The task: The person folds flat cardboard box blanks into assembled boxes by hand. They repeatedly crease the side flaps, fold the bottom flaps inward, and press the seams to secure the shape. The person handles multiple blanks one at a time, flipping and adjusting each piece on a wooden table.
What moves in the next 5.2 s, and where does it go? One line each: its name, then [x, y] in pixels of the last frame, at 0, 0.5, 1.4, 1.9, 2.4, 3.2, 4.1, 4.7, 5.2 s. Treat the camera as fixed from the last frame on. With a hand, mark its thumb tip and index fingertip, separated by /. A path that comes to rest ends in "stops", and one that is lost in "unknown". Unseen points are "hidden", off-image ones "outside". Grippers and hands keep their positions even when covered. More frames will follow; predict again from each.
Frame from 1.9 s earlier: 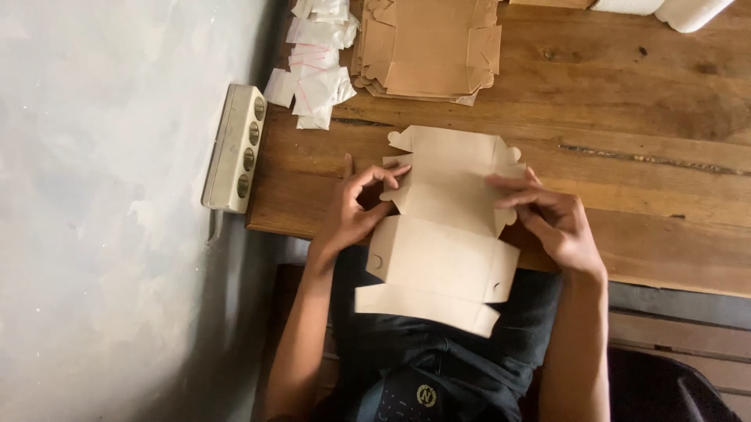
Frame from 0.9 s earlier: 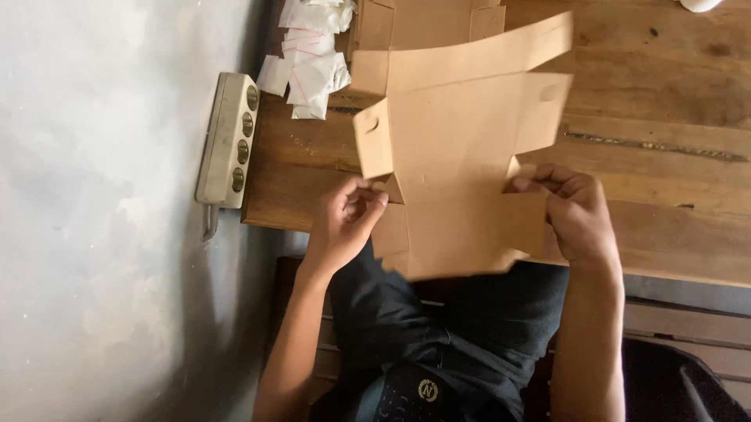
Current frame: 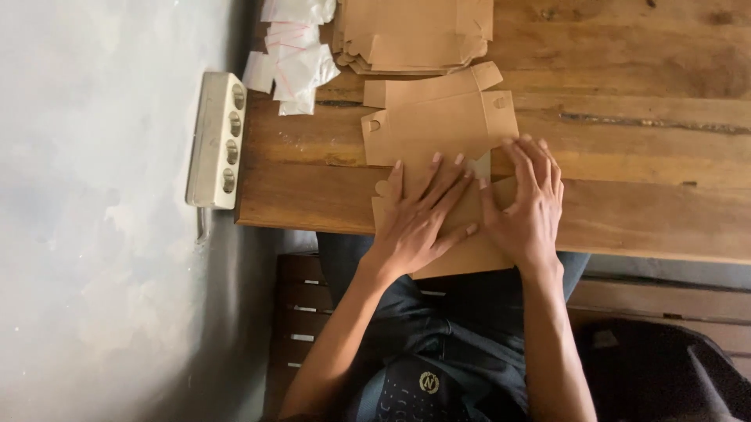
right hand: [484, 184]/[506, 147] [486, 180]/[525, 136] [486, 193]/[519, 143] [483, 162]/[522, 119] [483, 195]/[521, 148] [483, 166]/[523, 124] [484, 168]/[527, 125] [482, 190]/[522, 143] [480, 175]/[517, 133]

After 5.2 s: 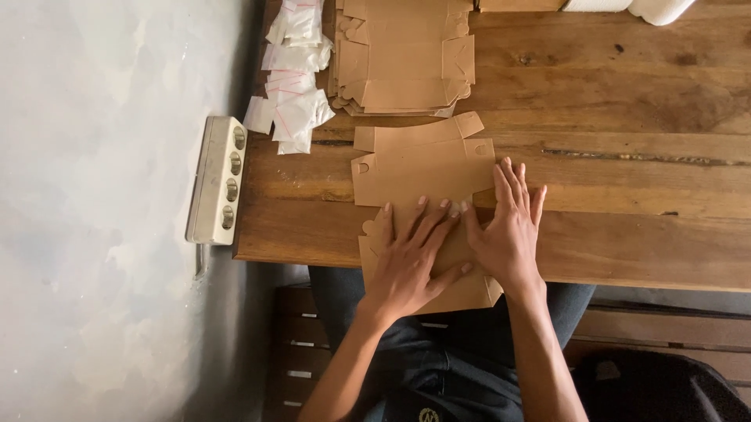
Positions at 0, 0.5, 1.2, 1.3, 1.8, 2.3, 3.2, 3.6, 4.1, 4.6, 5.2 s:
left hand: [470, 270]/[453, 212] [453, 267]/[446, 215] [380, 240]/[359, 216] [388, 243]/[372, 215] [389, 242]/[386, 220] [385, 222]/[364, 190] [386, 226]/[362, 190] [384, 210]/[357, 175] [384, 218]/[356, 181] [386, 216]/[357, 179] [384, 203]/[356, 169]
right hand: [469, 205]/[503, 165] [473, 218]/[483, 172] [423, 231]/[439, 187] [420, 232]/[438, 187] [403, 221]/[439, 183] stops

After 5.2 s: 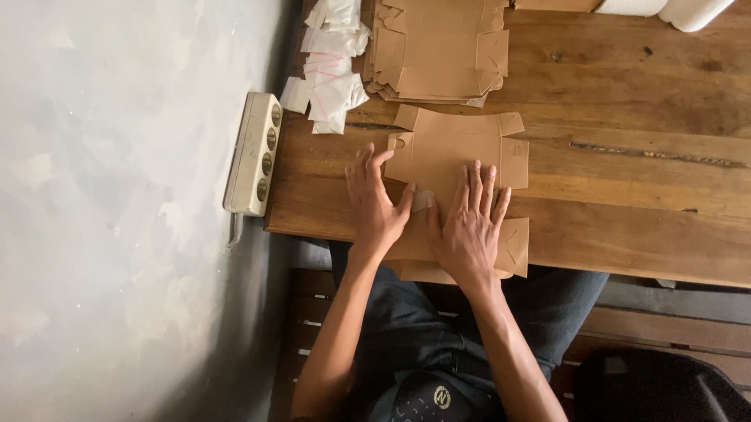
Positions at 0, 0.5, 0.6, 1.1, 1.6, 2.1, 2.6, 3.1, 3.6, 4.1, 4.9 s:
flat cardboard box blank: [455, 195] [455, 195] [455, 194] [454, 195] [455, 197] [454, 196] [462, 205] [474, 204] [464, 220] [462, 169] [445, 215]
left hand: [413, 185]/[389, 150] [416, 201]/[395, 163] [418, 195]/[396, 158] [417, 202]/[396, 163] [416, 190]/[396, 157] [416, 201]/[395, 162] [426, 205]/[404, 184] [418, 222]/[424, 212] [398, 256]/[418, 234] [388, 205]/[382, 199] [461, 216]/[440, 165]
right hand: [431, 202]/[470, 168] [430, 201]/[468, 169] [430, 202]/[469, 168] [431, 202]/[469, 168] [432, 203]/[470, 168] [431, 204]/[467, 169] [490, 208]/[503, 175] [545, 215]/[530, 197] [536, 293]/[516, 229] [558, 273]/[547, 234] [503, 204]/[503, 192]

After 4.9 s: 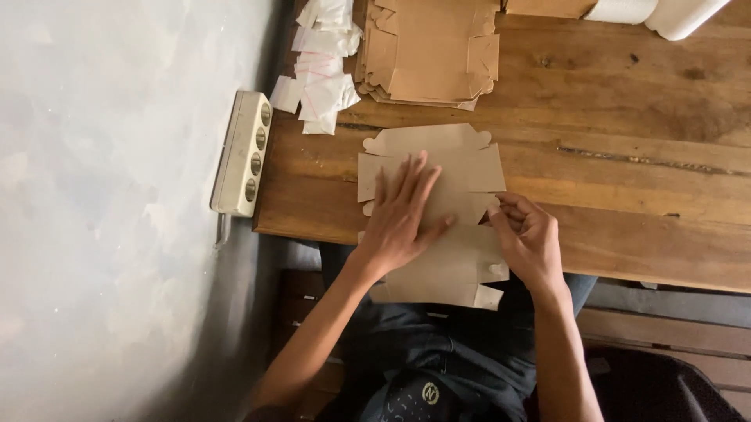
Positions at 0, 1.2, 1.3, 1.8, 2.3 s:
left hand: [450, 217]/[430, 166] [445, 198]/[449, 158] stops
right hand: [492, 205]/[493, 194] [469, 186]/[507, 152] [469, 183]/[507, 151] [473, 157]/[514, 127] [466, 191]/[505, 145]

